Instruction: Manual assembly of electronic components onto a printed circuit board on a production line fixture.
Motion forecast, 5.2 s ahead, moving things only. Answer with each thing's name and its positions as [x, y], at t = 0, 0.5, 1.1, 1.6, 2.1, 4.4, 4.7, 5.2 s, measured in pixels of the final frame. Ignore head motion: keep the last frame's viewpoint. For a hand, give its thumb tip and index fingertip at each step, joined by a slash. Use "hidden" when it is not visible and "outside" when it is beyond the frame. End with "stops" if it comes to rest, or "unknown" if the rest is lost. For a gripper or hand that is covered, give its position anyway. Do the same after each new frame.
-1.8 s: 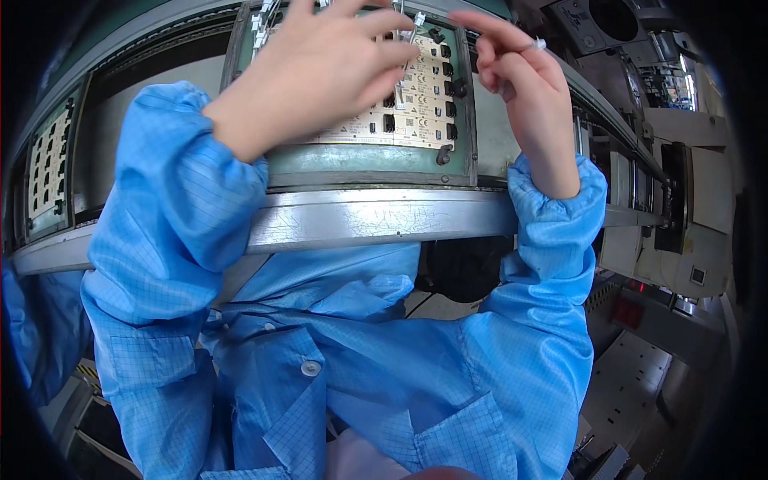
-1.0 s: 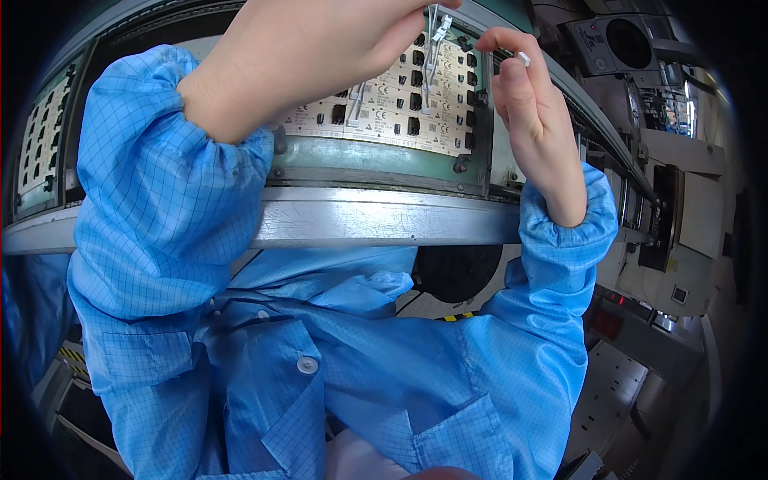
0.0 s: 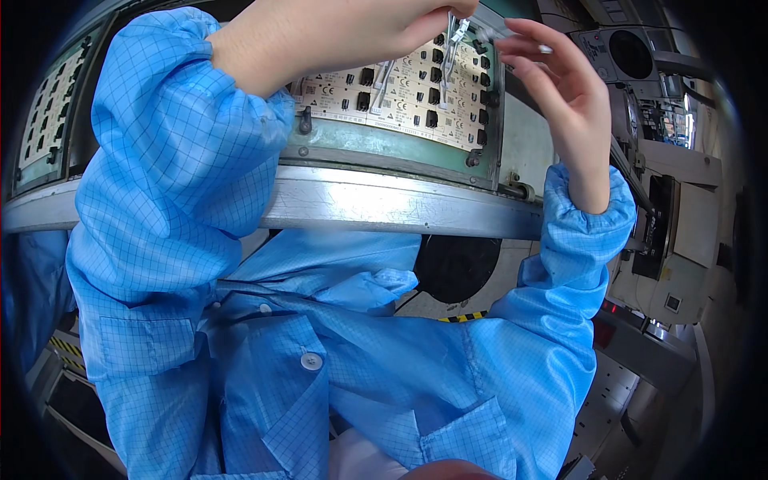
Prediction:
short wire with white connectors: [528, 43] [482, 70] [458, 85] [456, 71] hidden hidden hidden hidden
short wire with white connectors: hidden hidden hidden hidden [447, 13] outside [423, 5] [407, 5]
left hand: [464, 34]/[480, 29] [434, 19]/[440, 16] [483, 53]/[484, 54] [445, 25]/outside [439, 7]/[449, 9] outside [411, 5]/[409, 7] outside
right hand: [528, 52]/[506, 31] [468, 120]/[474, 105] [464, 133]/[465, 124] [502, 108]/[470, 88] [466, 18]/[464, 9] [490, 23]/[488, 22] [490, 22]/[488, 19] [443, 18]/[437, 16]

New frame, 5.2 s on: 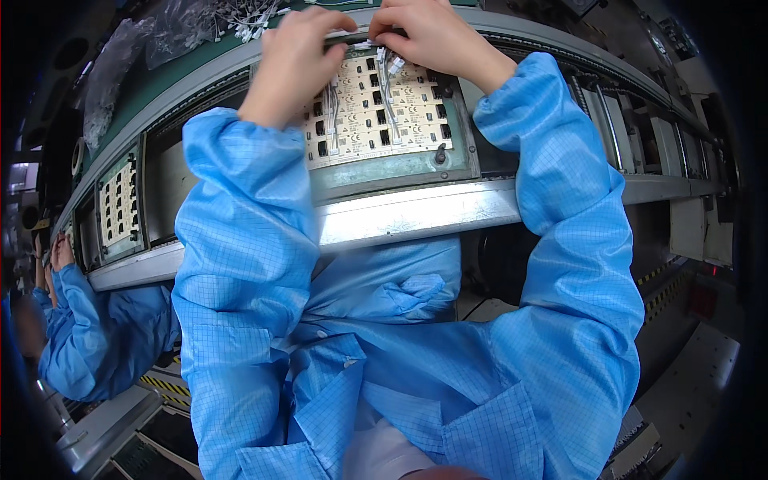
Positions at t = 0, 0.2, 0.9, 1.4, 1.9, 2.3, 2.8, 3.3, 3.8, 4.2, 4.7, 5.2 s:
green fixture with circuit board panel: [366, 110] [366, 110] [366, 110] [366, 110] [366, 110] [366, 110] [366, 110] [366, 110] [366, 110] [366, 110] [366, 110] [399, 90]
short wire with white connectors: hidden hidden [297, 59] [305, 57] [312, 53] [302, 52] [298, 61] [303, 43] [298, 65] [308, 61] [304, 66] hidden
left hand: [332, 36]/[340, 21] [276, 30]/[257, 26] [287, 57]/[298, 45] [288, 62]/[306, 53] [297, 48]/[314, 36] [283, 62]/[291, 50] [284, 72]/[288, 71] [284, 51]/[293, 45] [286, 52]/[288, 47] [298, 63]/[299, 55] [302, 55]/[302, 44] [93, 188]/[89, 187]
right hand: [384, 38]/[381, 39] [402, 16]/[399, 15] [424, 17]/[421, 14] [433, 9]/[429, 5] outside [323, 40]/[312, 36] [311, 62]/[318, 60] [316, 32]/[308, 28] [302, 62]/[310, 55] [306, 43]/[314, 39] [293, 66]/[300, 44] [294, 104]/[278, 36]

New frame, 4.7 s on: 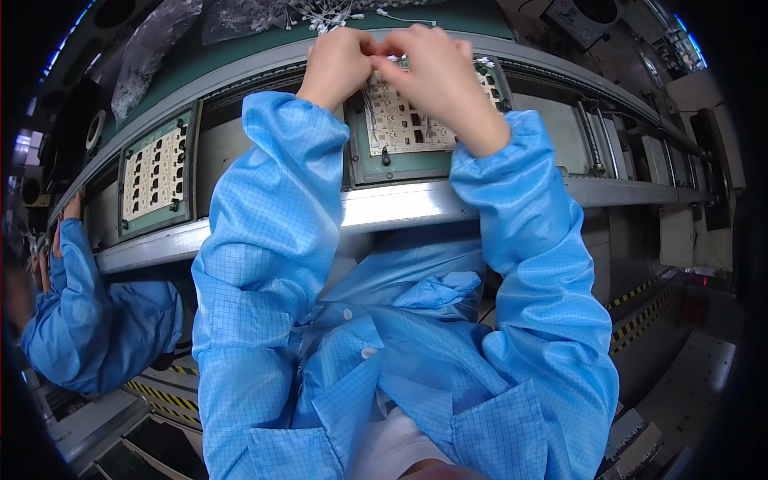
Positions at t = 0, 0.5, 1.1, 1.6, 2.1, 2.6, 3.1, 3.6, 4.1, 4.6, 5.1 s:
green fixture with circuit board panel: [426, 118] [453, 104] [644, 144] [679, 154] [674, 144] [674, 144] [674, 144] [674, 144] hidden hidden hidden
green fixture with circuit board panel: [155, 175] [143, 190] [136, 196] [163, 191] [201, 186] [289, 128] stops
short wire with white connectors: [406, 19] [406, 19] [406, 19] [406, 19] [406, 19] [390, 24] [387, 14] [278, 54] [271, 65] stops
left hand: [371, 60]/[370, 50] [112, 164]/[105, 163] [104, 203]/[104, 205] unknown
right hand: [379, 66]/[383, 49] [356, 104]/[356, 38] [632, 138]/[644, 117] [667, 167]/[685, 155] [646, 85]/[648, 76] [429, 32]/[429, 30] outside [294, 73]/[292, 66] [296, 94]/[295, 90] [348, 9]/[344, 4] [308, 16]/[305, 6]

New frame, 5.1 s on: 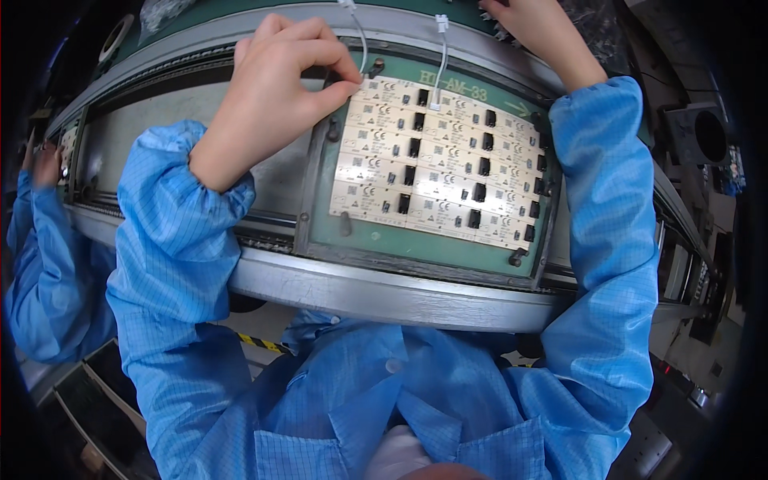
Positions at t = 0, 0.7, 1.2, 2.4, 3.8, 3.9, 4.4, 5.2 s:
short wire with white connectors: hidden hidden [556, 29] [513, 81] [501, 84] stops
short wire with white connectors: hidden hidden [491, 35] [382, 42] [366, 70] [369, 65] hidden hidden
short wire with white connectors: hidden hidden hidden hidden hidden hidden outside [513, 96]
left hand: [339, 84]/[340, 79] [329, 101]/[337, 93] [492, 31]/[498, 28] [330, 69]/[344, 49] [338, 141]/[348, 122] [334, 139]/[349, 119] [575, 16]/outside [504, 33]/[498, 23]
right hand: outside outside [619, 60]/[613, 50] [518, 139]/[515, 127] outside outside [615, 37]/[591, 14] [521, 137]/[520, 124]

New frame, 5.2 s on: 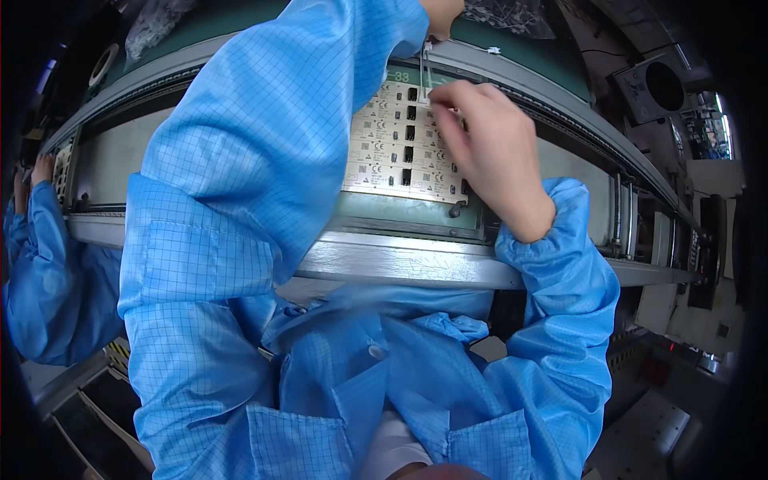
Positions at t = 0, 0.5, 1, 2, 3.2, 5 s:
short wire with white connectors: hidden hidden [289, 77] [292, 82] [301, 90] [301, 90]
short wire with white connectors: hidden hidden hidden hidden [472, 45] [364, 72]
left hand: [435, 32]/[430, 24] outside [290, 125]/[281, 119] [285, 129]/[288, 120] [387, 7]/[386, 2] [268, 134]/[271, 125]
right hand: [444, 105]/[441, 94] [439, 128]/[433, 122] [449, 9]/[442, 2] unknown

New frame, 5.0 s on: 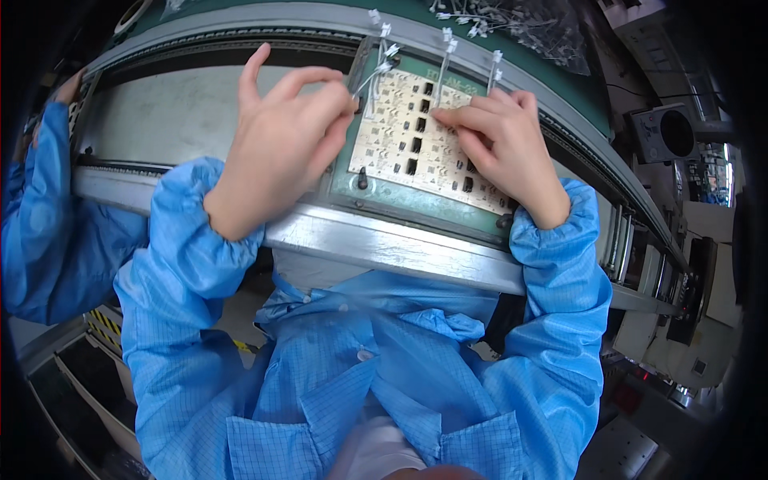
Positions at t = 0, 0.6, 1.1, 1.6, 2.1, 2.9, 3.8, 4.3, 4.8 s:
short wire with white connectors: [366, 82] [380, 95] [385, 96] [388, 95] [388, 95] [388, 95] [388, 95] hidden hidden
short wire with white connectors: hidden hidden hidden [555, 95] [520, 105] [494, 118] [495, 126] stops
left hand: [340, 112]/[348, 104] [343, 141]/[348, 136] [346, 135]/[355, 130] [351, 142]/[361, 135] outside outside [347, 158]/[356, 152] [340, 154]/[350, 147] [327, 162]/[352, 149]
right hand: [458, 125]/[443, 116] [496, 20]/[500, 17] [561, 8]/[556, 0] [588, 116]/[579, 98] [514, 144]/[512, 128] [491, 156]/[493, 151] [482, 4]/[495, 3] unknown

